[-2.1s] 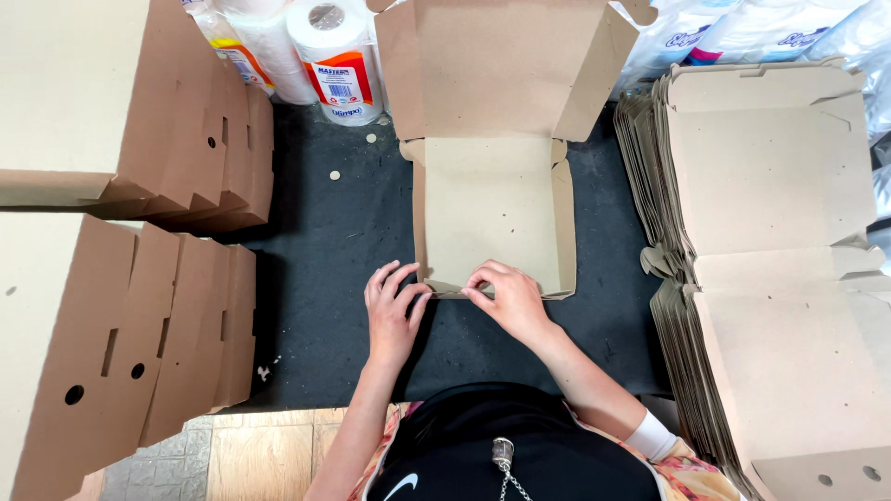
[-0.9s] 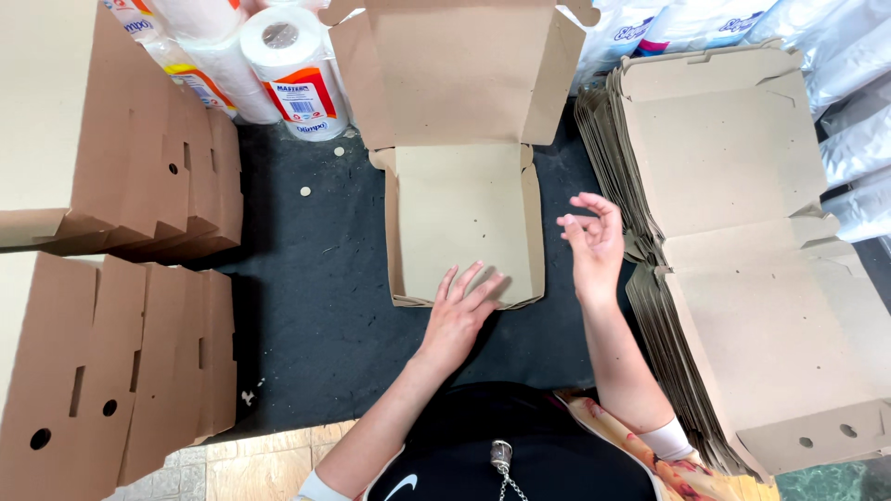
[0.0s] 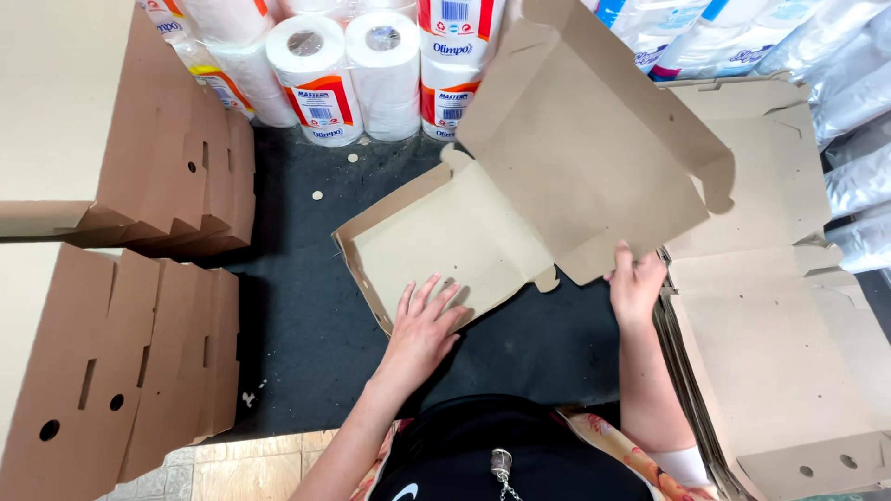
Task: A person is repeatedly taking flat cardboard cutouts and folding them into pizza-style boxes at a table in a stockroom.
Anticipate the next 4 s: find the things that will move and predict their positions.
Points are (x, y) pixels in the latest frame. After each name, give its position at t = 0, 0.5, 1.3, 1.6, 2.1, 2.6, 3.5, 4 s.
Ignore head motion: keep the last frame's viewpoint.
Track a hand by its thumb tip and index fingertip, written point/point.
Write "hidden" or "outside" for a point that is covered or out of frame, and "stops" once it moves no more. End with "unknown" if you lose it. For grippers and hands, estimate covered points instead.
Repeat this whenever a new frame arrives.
brown cardboard pizza box: (522, 202) (568, 222) (566, 218) (563, 218) (562, 217) (560, 218) (446, 252) (423, 247)
left hand: (457, 340)/(464, 312) (456, 320)/(474, 293) (459, 313)/(472, 283) (457, 313)/(472, 283) (456, 313)/(473, 283) (455, 315)/(478, 289) (370, 311)/(367, 306) (450, 332)/(462, 300)
right hand: (625, 244)/(613, 257) (645, 301)/(643, 298) (543, 284)/(542, 293) (520, 284)/(524, 285) (507, 279)/(513, 290) (508, 276)/(513, 297) (580, 279)/(567, 277) (585, 292)/(585, 270)

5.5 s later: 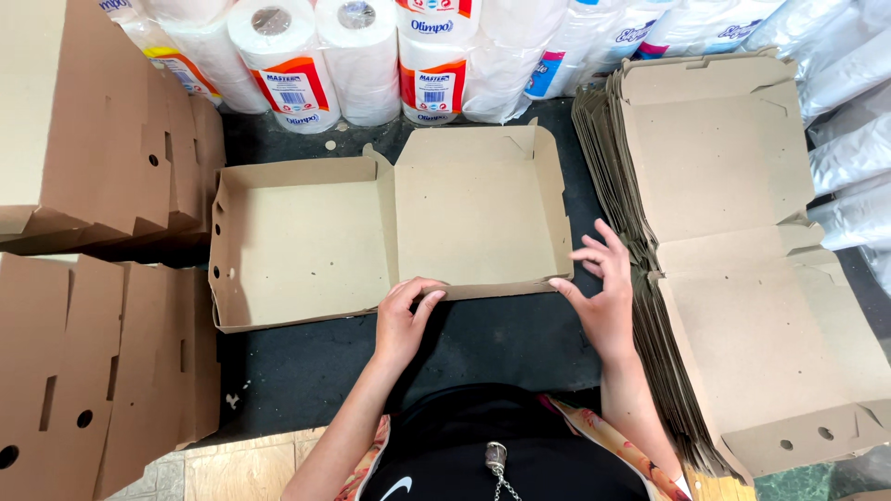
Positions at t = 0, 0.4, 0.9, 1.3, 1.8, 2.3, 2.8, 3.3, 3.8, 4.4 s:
brown cardboard pizza box: (397, 230) (403, 229) (447, 205) (456, 168) (370, 176) (375, 221) (390, 230) (395, 230) (394, 232) (417, 228)
left hand: (443, 292)/(445, 289) (447, 279)/(446, 253) (469, 75)/(460, 54) (376, 32)/(365, 16) (227, 176)/(220, 168) (277, 300)/(270, 292) (383, 320)/(399, 294) (410, 302)/(404, 301) (422, 292)/(420, 291) (419, 339)/(426, 300)
right hand: (554, 277)/(573, 260) (568, 264)/(581, 242) (631, 232)/(637, 202) (621, 247)/(613, 230) (466, 346)/(457, 320) (483, 302)/(483, 296) (479, 302)/(481, 297) (480, 302)/(482, 301) (479, 297)/(481, 296) (507, 289)/(512, 287)

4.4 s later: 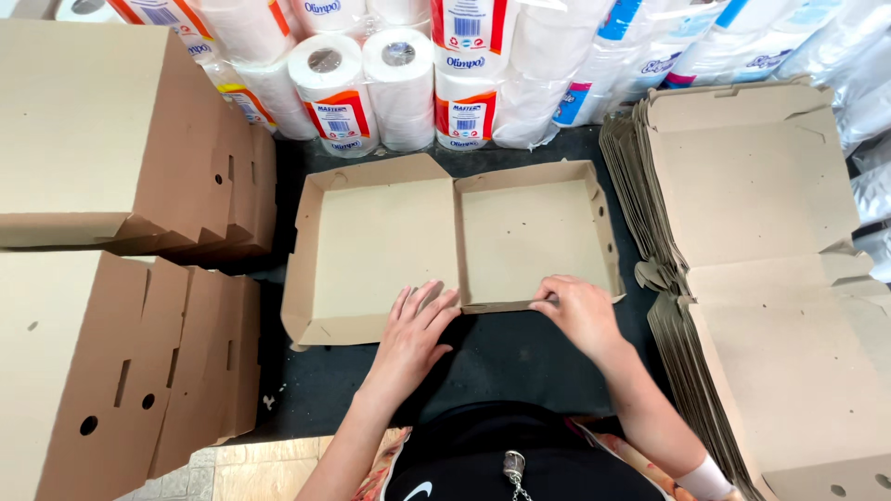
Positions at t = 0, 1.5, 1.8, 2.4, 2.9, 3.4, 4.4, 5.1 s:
brown cardboard pizza box: (450, 246) (499, 238) (499, 235) (499, 236) (449, 230) (517, 247) (405, 266) (58, 388)
left hand: (448, 352)/(456, 314) (348, 322)/(342, 323) (343, 324)/(339, 326) (362, 318)/(358, 320) (330, 235)/(280, 213) (458, 310)/(443, 245) (326, 339)/(319, 308) outside
right hand: (535, 307)/(540, 306) (438, 310)/(431, 307) (439, 311)/(431, 311) (439, 309)/(430, 310) (505, 258)/(499, 237) (644, 261)/(593, 261) (490, 303)/(514, 238) (301, 288)/(247, 197)

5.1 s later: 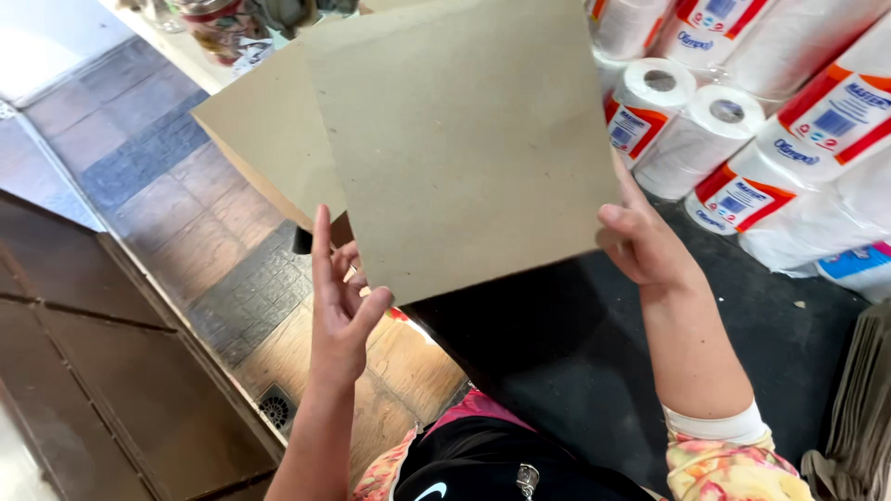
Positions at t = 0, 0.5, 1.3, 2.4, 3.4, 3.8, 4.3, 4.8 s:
brown cardboard pizza box: (459, 146) (298, 104) (410, 144) stops
left hand: (386, 289)/(320, 216) (296, 226)/(209, 184) (429, 301)/(356, 258) outside outside outside outside outside
right hand: (597, 203)/(600, 123) (427, 89)/(423, 45) (502, 172)/(508, 136) outside outside outside outside (690, 500)/(695, 497)

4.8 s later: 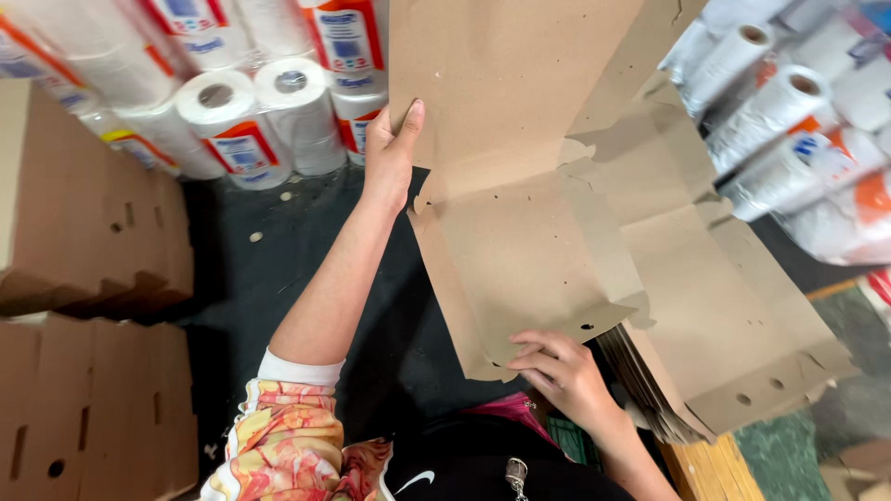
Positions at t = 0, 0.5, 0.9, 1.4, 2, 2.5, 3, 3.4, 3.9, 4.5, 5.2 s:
brown cardboard pizza box: (501, 174) (392, 175) (392, 179) (383, 172) (382, 184) (387, 182) (380, 185) (373, 185) (374, 188) (379, 185) (380, 181)
left hand: (420, 105)/(427, 90) (262, 140)/(266, 124) (293, 128)/(296, 121) (400, 257)/(397, 230) (422, 348)/(425, 340) (418, 335)/(421, 320) (419, 334)/(422, 319) (422, 341)/(428, 323) (335, 349)/(336, 341) (332, 344)/(331, 346) (364, 328)/(363, 331)
right hand: (513, 370)/(510, 367) (486, 290)/(488, 272) (503, 288)/(501, 266) (508, 279)/(505, 252) (538, 290)/(522, 272) (509, 298)/(507, 293) (480, 305)/(480, 306) (473, 301)/(476, 295) (397, 331)/(400, 325) (394, 319)/(401, 320) (397, 318)/(400, 318)

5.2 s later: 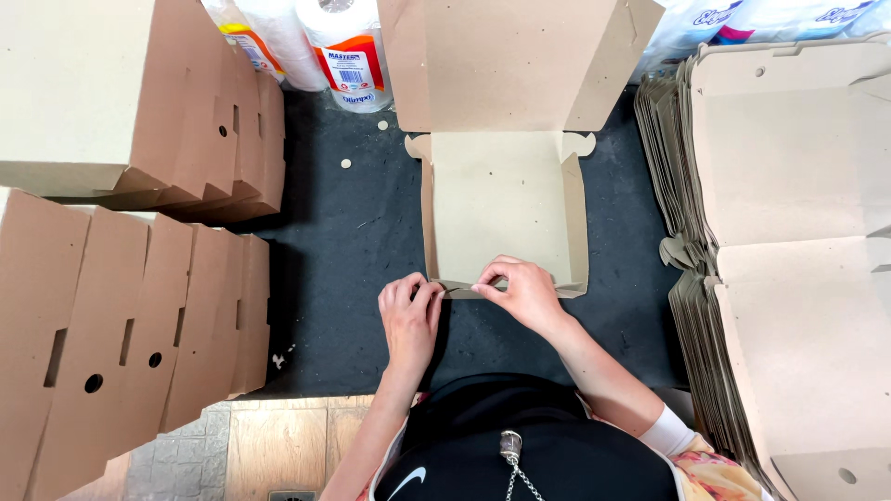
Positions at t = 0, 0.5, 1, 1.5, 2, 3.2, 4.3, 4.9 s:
brown cardboard pizza box: (498, 139) (502, 135) (509, 159) (589, 153) (607, 179) (598, 183) (561, 209) (474, 209)
left hand: (440, 290)/(439, 293) (492, 303)/(492, 294) (439, 326)/(443, 326) (530, 329)/(554, 275) (452, 252)/(454, 246) (478, 285)/(494, 252) (425, 255)/(424, 260) (444, 304)/(434, 269)
right hand: (478, 290)/(480, 290) (568, 164)/(600, 131) (626, 106)/(618, 96) (749, 179)/(736, 212) (703, 239)/(699, 228) (553, 255)/(565, 246) (612, 312)/(599, 272) (645, 286)/(671, 282)

